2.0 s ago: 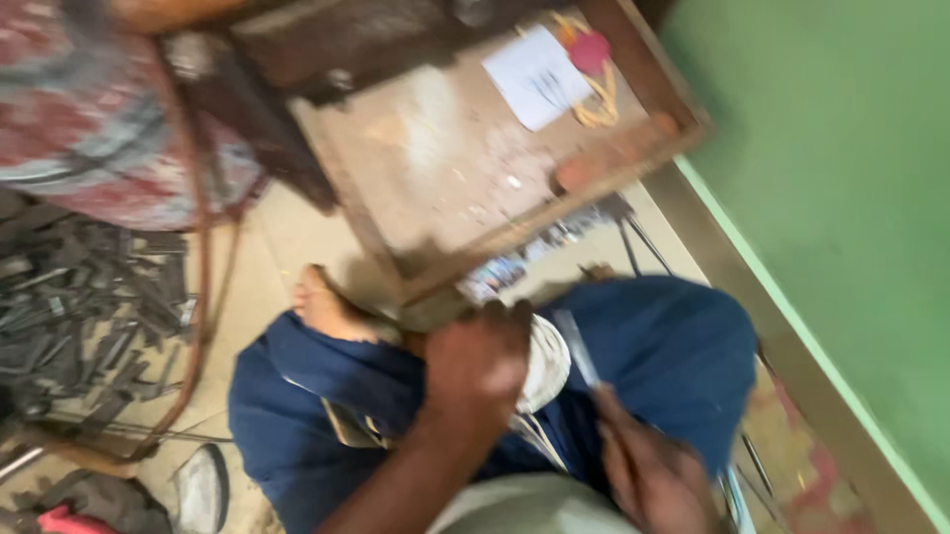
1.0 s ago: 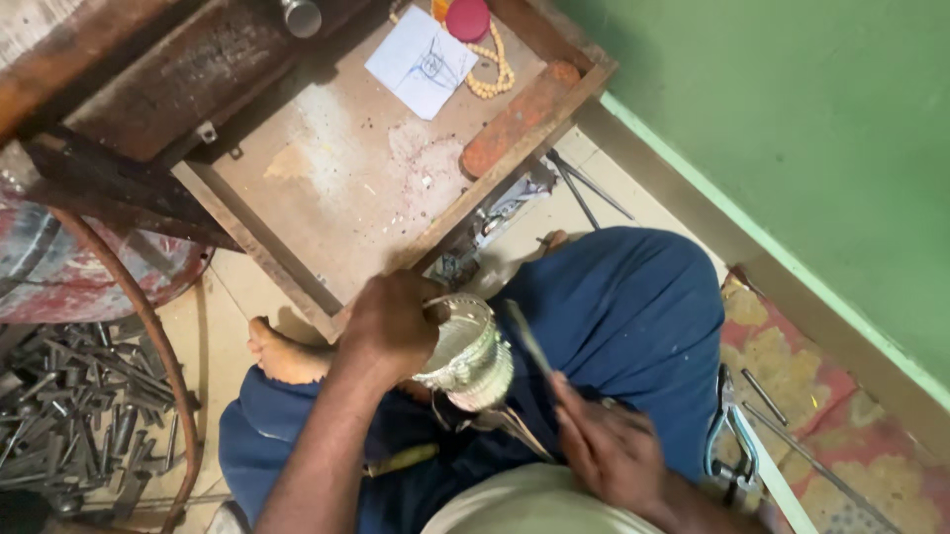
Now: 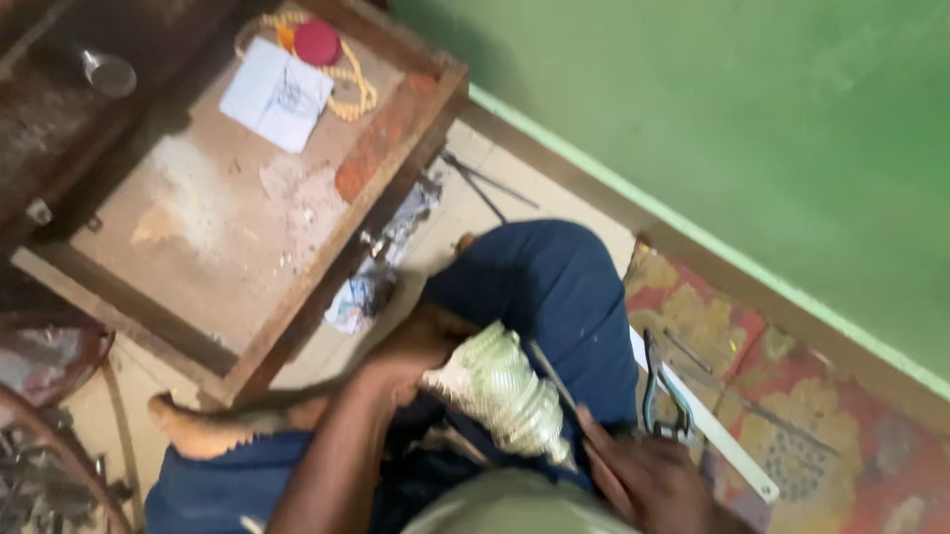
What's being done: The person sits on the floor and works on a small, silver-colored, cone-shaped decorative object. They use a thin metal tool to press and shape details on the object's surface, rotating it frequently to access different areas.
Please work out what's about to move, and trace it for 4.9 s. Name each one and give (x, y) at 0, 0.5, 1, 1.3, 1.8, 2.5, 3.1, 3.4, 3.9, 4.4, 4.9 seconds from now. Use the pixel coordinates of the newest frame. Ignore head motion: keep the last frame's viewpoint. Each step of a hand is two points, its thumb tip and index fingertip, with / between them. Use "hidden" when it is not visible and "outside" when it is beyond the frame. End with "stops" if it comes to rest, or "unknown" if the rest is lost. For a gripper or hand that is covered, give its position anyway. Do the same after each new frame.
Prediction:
silver cone-shaped ornamental crown: (500, 393) (496, 401) (488, 414) (484, 412) (481, 413) (536, 413) (537, 416) (530, 403) (523, 353) stops
long flat metal tweezers: (561, 390) (597, 403) (572, 400) (556, 400) (585, 402) (568, 393) (579, 395) (619, 385) (588, 365) (593, 357) (571, 357)
left hand: (485, 347)/(493, 350) (471, 349)/(487, 363) (448, 354)/(474, 365) (447, 353)/(475, 365) (449, 356)/(473, 363) (519, 406)/(523, 364) (514, 420)/(516, 371) (523, 404)/(521, 365) (553, 416)/(558, 372) (560, 416)/(562, 380) (560, 413)/(559, 384)
right hand: (595, 455)/(594, 416) (603, 452)/(607, 422) (597, 463)/(598, 428) (587, 458)/(587, 421) (592, 452)/(598, 419) (606, 463)/(610, 422) (593, 458)/(592, 416) (616, 449)/(628, 409) (608, 433)/(612, 388) (612, 428)/(611, 377) (600, 419)/(602, 370)

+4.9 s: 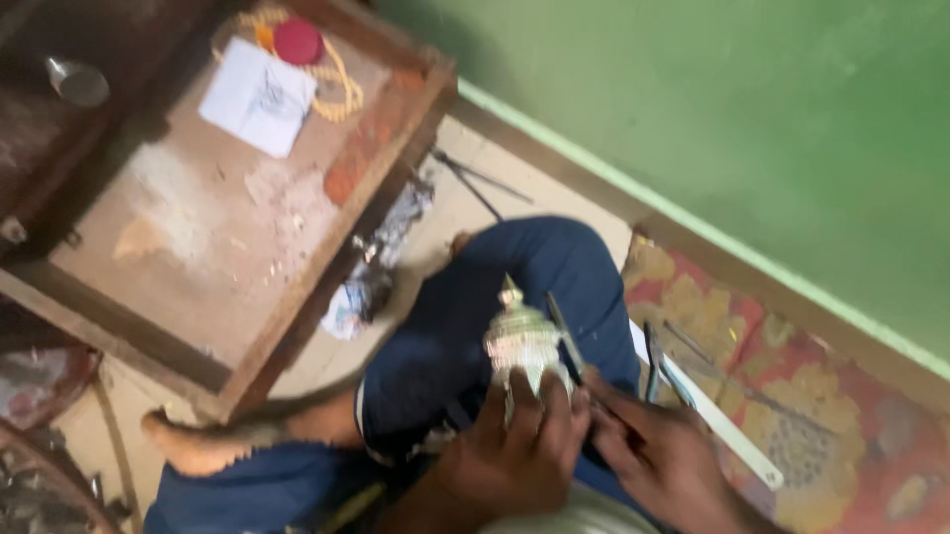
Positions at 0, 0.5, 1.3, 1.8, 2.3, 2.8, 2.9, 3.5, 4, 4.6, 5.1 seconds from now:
silver cone-shaped ornamental crown: (525, 352) (520, 352) (506, 386) (491, 365) (498, 357) (491, 356) (489, 353) (450, 367) (459, 375) (462, 376) (460, 385)
long flat metal tweezers: (574, 356) (600, 336) (593, 352) (579, 354) (560, 355) (559, 345) (552, 344) (637, 317) (624, 324) (601, 307) (598, 324)
left hand: (567, 417)/(565, 387) (556, 414)/(564, 379) (472, 363)/(493, 320) (473, 320)/(473, 303) (481, 315)/(482, 300) (476, 311)/(478, 302) (476, 308)/(475, 298) (442, 325)/(452, 319) (433, 345)/(456, 334) (435, 348)/(460, 334) (432, 356)/(458, 339)
right hand: (606, 418)/(606, 369) (612, 415)/(611, 366) (617, 421)/(623, 370) (597, 428)/(589, 379) (600, 421)/(590, 373) (587, 416)/(575, 364) (585, 414)/(573, 365) (634, 377)/(619, 333) (565, 360)/(573, 338) (558, 348)/(559, 336) (556, 355)/(561, 347)

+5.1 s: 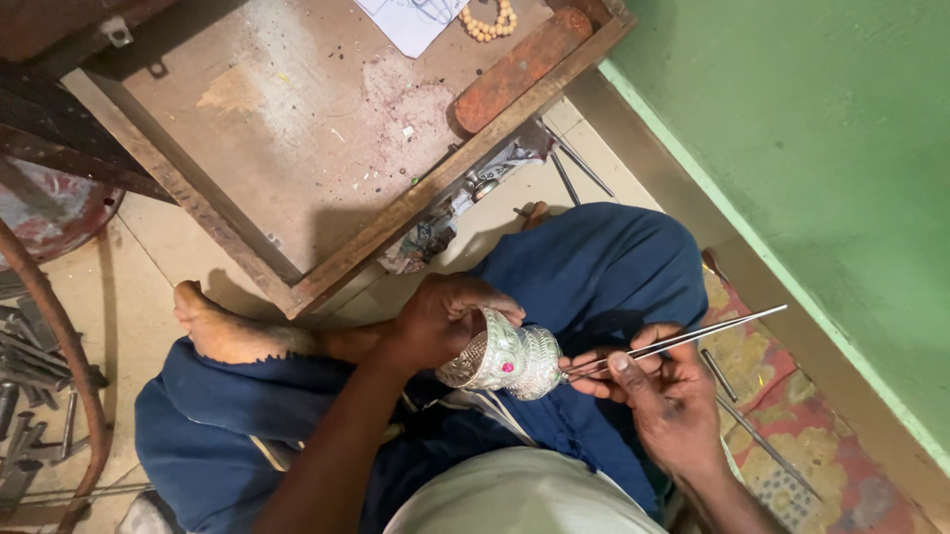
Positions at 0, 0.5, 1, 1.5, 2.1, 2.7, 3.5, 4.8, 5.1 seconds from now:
silver cone-shaped ornamental crown: (502, 356) (500, 358) (503, 358) (519, 370) (516, 388) (519, 388) (490, 382) (501, 389) (502, 393)
long flat metal tweezers: (675, 341) (672, 345) (672, 338) (702, 361) (688, 360) (708, 341) (669, 397) (674, 426) (674, 425)
left hand: (478, 320)/(516, 312) (480, 320)/(515, 311) (480, 312)/(516, 308) (493, 324)/(517, 316) (495, 354)/(514, 334) (495, 360)/(516, 337) (455, 350)/(480, 333) (469, 358)/(489, 337) (466, 365)/(489, 342)
right hand: (621, 357)/(628, 352) (618, 360)/(626, 351) (619, 358)/(626, 348) (632, 373)/(642, 366) (612, 381)/(620, 371) (635, 376)/(635, 369) (598, 397)/(612, 382) (582, 405)/(588, 396) (587, 407)/(595, 397)

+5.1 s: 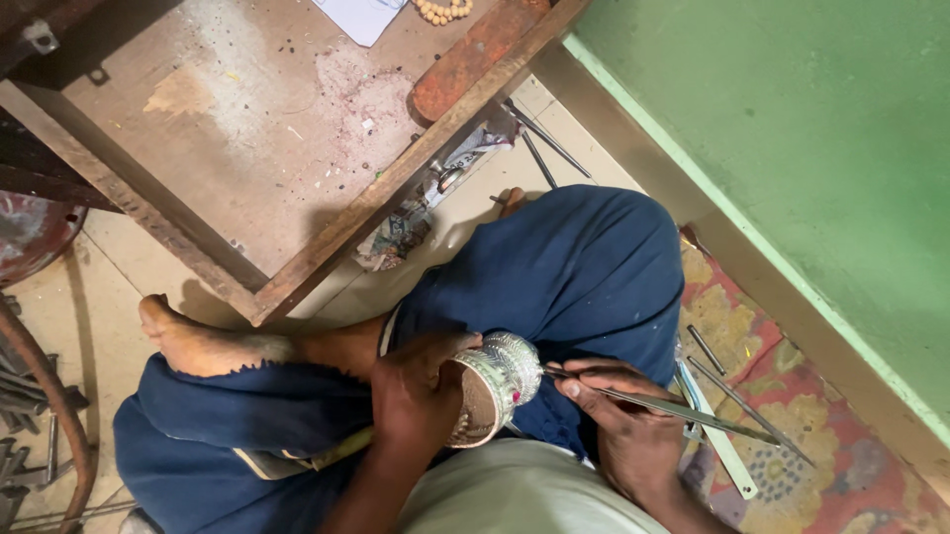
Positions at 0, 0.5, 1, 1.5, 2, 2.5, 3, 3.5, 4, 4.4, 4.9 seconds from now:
silver cone-shaped ornamental crown: (487, 386) (505, 398) (522, 405) (507, 406) (509, 411) (513, 414) (514, 415) (511, 414) (511, 398) (517, 385) (510, 364)
long flat metal tweezers: (662, 405) (673, 406) (680, 412) (713, 399) (695, 406) (682, 410) (688, 411) (683, 416) (681, 421) (684, 444) (669, 405)
left hand: (448, 359)/(470, 335) (465, 380)/(479, 351) (481, 399)/(491, 366) (467, 394)/(485, 365) (482, 418)/(502, 377) (482, 421)/(503, 380) (485, 423)/(508, 379) (482, 421)/(506, 374) (486, 378)/(509, 357) (500, 347)/(515, 341) (508, 324)/(511, 318)
right hand: (575, 394)/(582, 383) (589, 387)/(601, 382) (592, 387)/(603, 385) (630, 379)/(640, 364) (624, 410)/(635, 401) (612, 412)/(624, 403) (619, 414)/(628, 403) (607, 417)/(622, 408) (615, 413)/(614, 402) (616, 432)/(615, 421) (608, 397)/(611, 386)

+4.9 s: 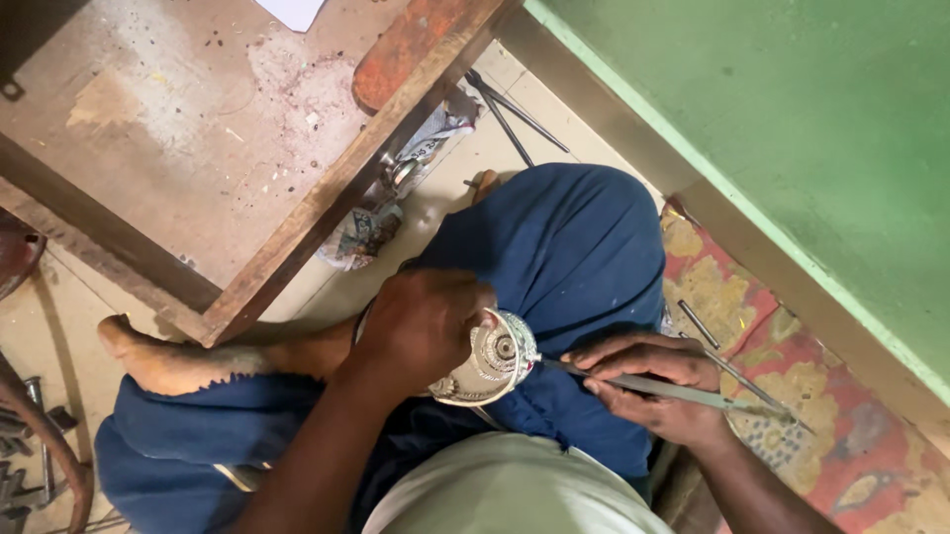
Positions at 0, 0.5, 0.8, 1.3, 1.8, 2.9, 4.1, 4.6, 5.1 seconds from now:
silver cone-shaped ornamental crown: (485, 357) (486, 353) (488, 356) (487, 361) (472, 341) (469, 354) (460, 363) (467, 366) (469, 368)
long flat metal tweezers: (653, 387) (663, 383) (668, 374) (682, 353) (663, 384) (634, 392) (649, 387) (663, 375) (659, 377)
left hand: (482, 316)/(483, 310) (471, 310)/(483, 309) (478, 313)/(485, 316) (478, 318)/(490, 316) (463, 299)/(467, 293) (460, 314)/(464, 303) (431, 329)/(445, 315) (443, 325)/(455, 313) (447, 332)/(464, 313)
right hand: (590, 382)/(593, 372) (590, 378)/(592, 368) (593, 374)/(591, 364) (599, 380)/(599, 368) (598, 364)/(596, 349) (579, 376)/(558, 365) (573, 371)/(575, 353) (575, 367)/(578, 357) (573, 370)/(575, 363)

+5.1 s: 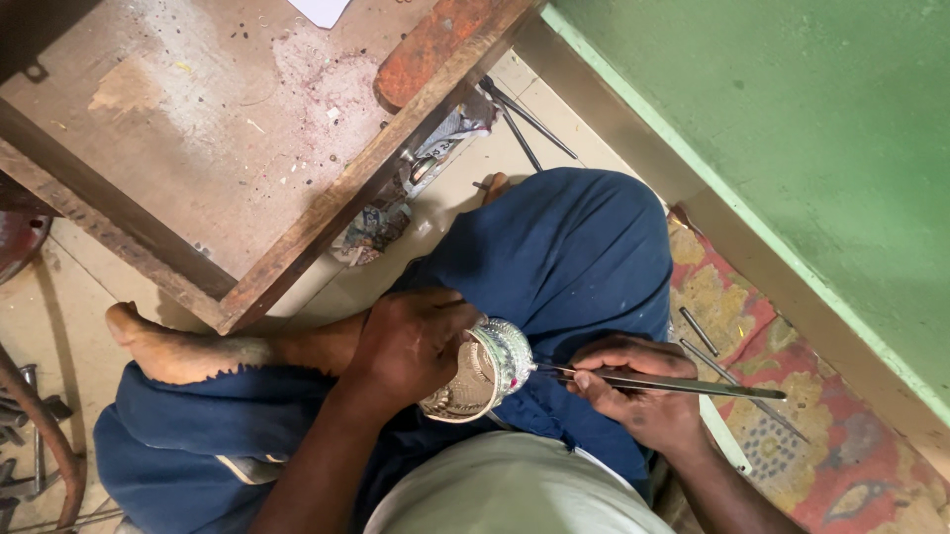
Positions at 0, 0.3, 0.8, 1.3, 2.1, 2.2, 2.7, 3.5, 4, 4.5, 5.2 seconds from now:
long flat metal tweezers: (663, 383) (673, 383) (662, 385) (684, 391) (659, 422) (674, 389) (649, 391) (641, 391) (666, 376) (663, 388) (673, 386)
left hand: (456, 332)/(474, 313) (455, 332)/(473, 316) (458, 333)/(474, 316) (461, 343)/(481, 324) (461, 346)/(479, 328) (461, 346)/(480, 330) (429, 340)/(455, 323) (431, 338)/(454, 322) (439, 339)/(458, 320) (446, 354)/(469, 325) (447, 363)/(472, 335)
right hand: (578, 373)/(580, 367) (583, 377)/(584, 371) (579, 381)/(580, 371) (592, 382)/(587, 374) (579, 394)/(574, 378) (589, 386)/(582, 366) (570, 376)/(562, 358) (556, 386)/(552, 363) (575, 365)/(566, 353) (568, 381)/(560, 370) (573, 391)/(567, 384)

